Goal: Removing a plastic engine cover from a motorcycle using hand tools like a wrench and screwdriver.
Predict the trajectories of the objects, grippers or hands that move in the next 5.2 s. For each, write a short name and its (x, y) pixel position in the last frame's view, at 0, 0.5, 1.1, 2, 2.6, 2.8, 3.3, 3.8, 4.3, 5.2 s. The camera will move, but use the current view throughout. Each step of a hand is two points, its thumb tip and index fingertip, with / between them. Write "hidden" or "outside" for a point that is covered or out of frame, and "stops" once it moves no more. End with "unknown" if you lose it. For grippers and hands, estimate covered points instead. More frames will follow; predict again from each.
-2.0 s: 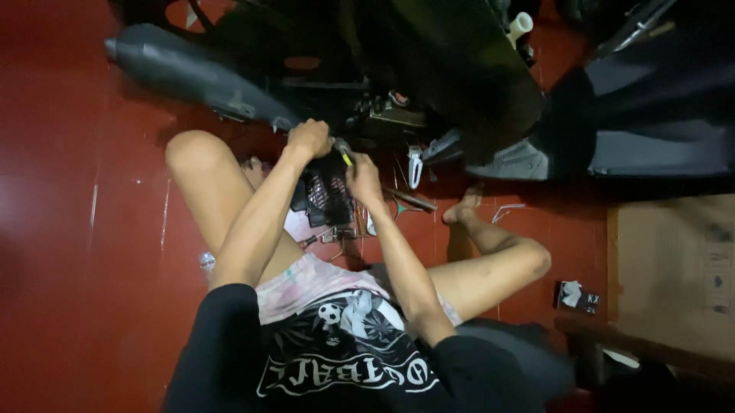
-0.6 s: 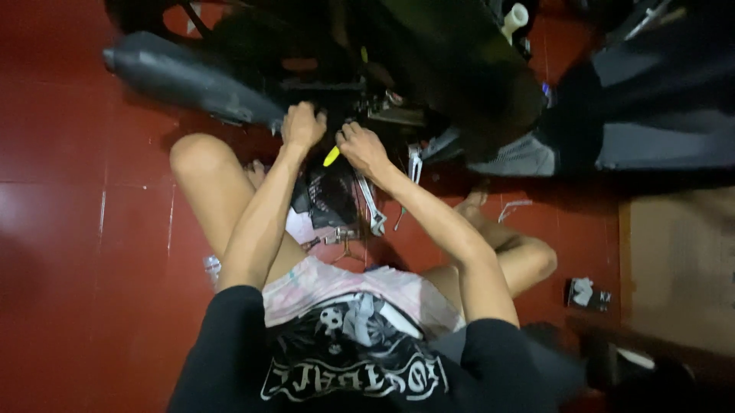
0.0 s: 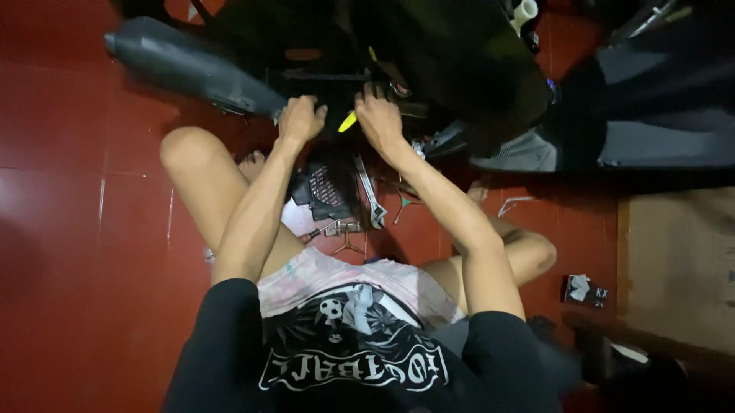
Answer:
yellow-handled brush: (351, 118) (334, 136) (341, 118) (329, 123) (347, 120) (334, 121) (353, 126) (367, 143) (346, 135) (352, 117)
left hand: (323, 111)/(317, 107) (322, 108)/(315, 104) (322, 115)/(315, 111) (310, 106)/(304, 100) (314, 104)/(306, 100) (315, 108)/(307, 103) stops
right hand: (361, 107)/(359, 102) (346, 122)/(345, 119) (351, 117)/(352, 116) (345, 120)/(343, 119) (359, 117)/(356, 110) (351, 115)/(350, 110) (361, 115)/(359, 109) (372, 127)/(370, 121) (354, 117)/(355, 116) (362, 110)/(356, 104)

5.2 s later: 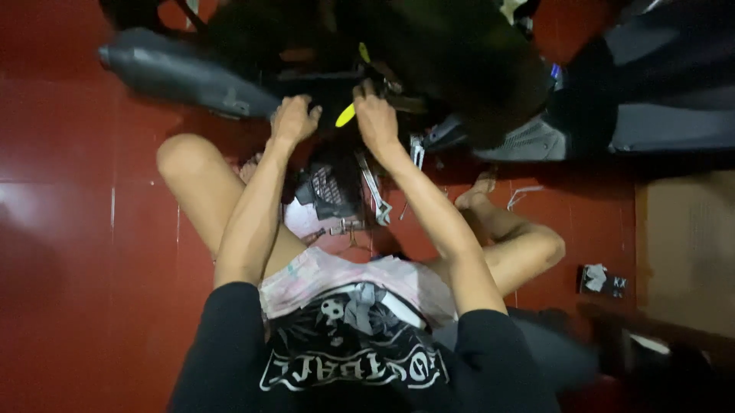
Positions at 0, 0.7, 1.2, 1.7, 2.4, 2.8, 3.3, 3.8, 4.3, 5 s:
yellow-handled brush: (350, 111) (416, 121) (398, 131) (368, 129) (353, 137) (347, 137) (377, 132) (360, 135) (353, 132) (340, 108)
right hand: (360, 103)/(353, 98) (409, 115)/(413, 110) (390, 123)/(395, 116) (362, 118)/(369, 115) (344, 134)/(350, 127) (343, 128)/(350, 125) (373, 125)/(377, 117) (363, 126)/(360, 120) (360, 126)/(352, 114) (347, 109)/(341, 98)

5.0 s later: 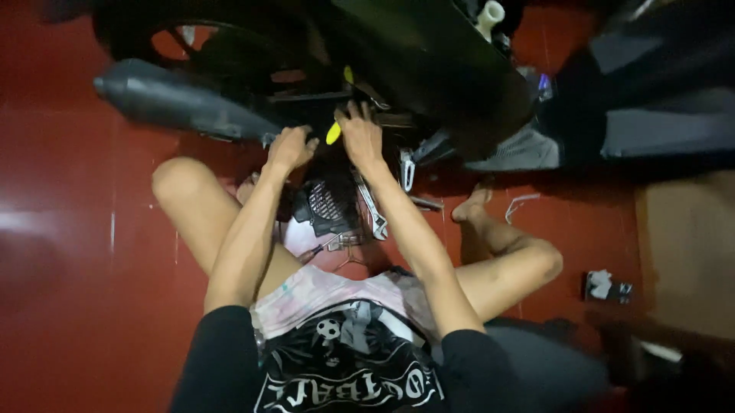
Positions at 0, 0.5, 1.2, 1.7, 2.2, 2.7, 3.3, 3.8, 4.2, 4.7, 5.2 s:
yellow-handled brush: (336, 128) (343, 141) (331, 169) (347, 156) (351, 167) (350, 165) (385, 150) (405, 137) (380, 124) (355, 124) (386, 126)
left hand: (313, 142)/(307, 134) (309, 145)/(303, 138) (316, 155)/(313, 146) (315, 155)/(313, 147) (315, 153)/(312, 147) (317, 154)/(316, 145) (313, 154)/(310, 145) (315, 154)/(314, 146) stops
right hand: (343, 129)/(337, 119) (349, 131)/(346, 127) (338, 149)/(333, 146) (357, 143)/(353, 138) (358, 154)/(354, 149) (355, 161)/(350, 149) (388, 147)/(384, 135) (409, 135)/(408, 130) (388, 131)/(386, 126) (349, 132)/(349, 123) (395, 132)/(393, 129)

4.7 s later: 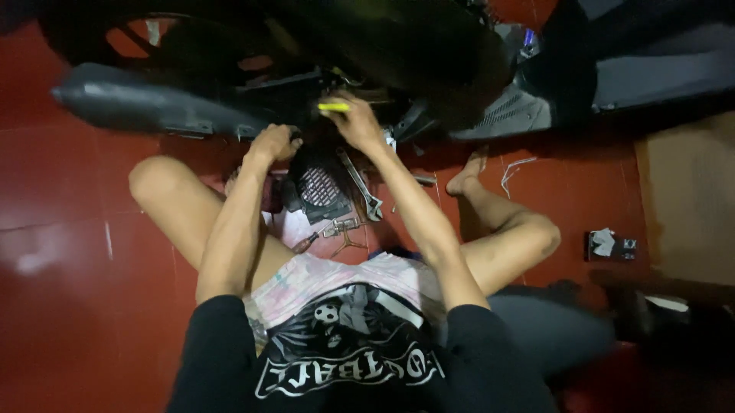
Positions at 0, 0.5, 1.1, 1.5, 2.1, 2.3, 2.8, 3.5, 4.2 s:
yellow-handled brush: (333, 107) (364, 105) (313, 122) (365, 108) (302, 116) (333, 119) (337, 116) (390, 123) (350, 109)
right hand: (327, 116)/(326, 106) (374, 110)/(373, 107) (316, 121)/(313, 113) (366, 112)/(366, 104) (310, 118)/(307, 112) (337, 126)/(334, 114) (344, 115)/(341, 111) (377, 121)/(378, 112) (360, 115)/(358, 111)

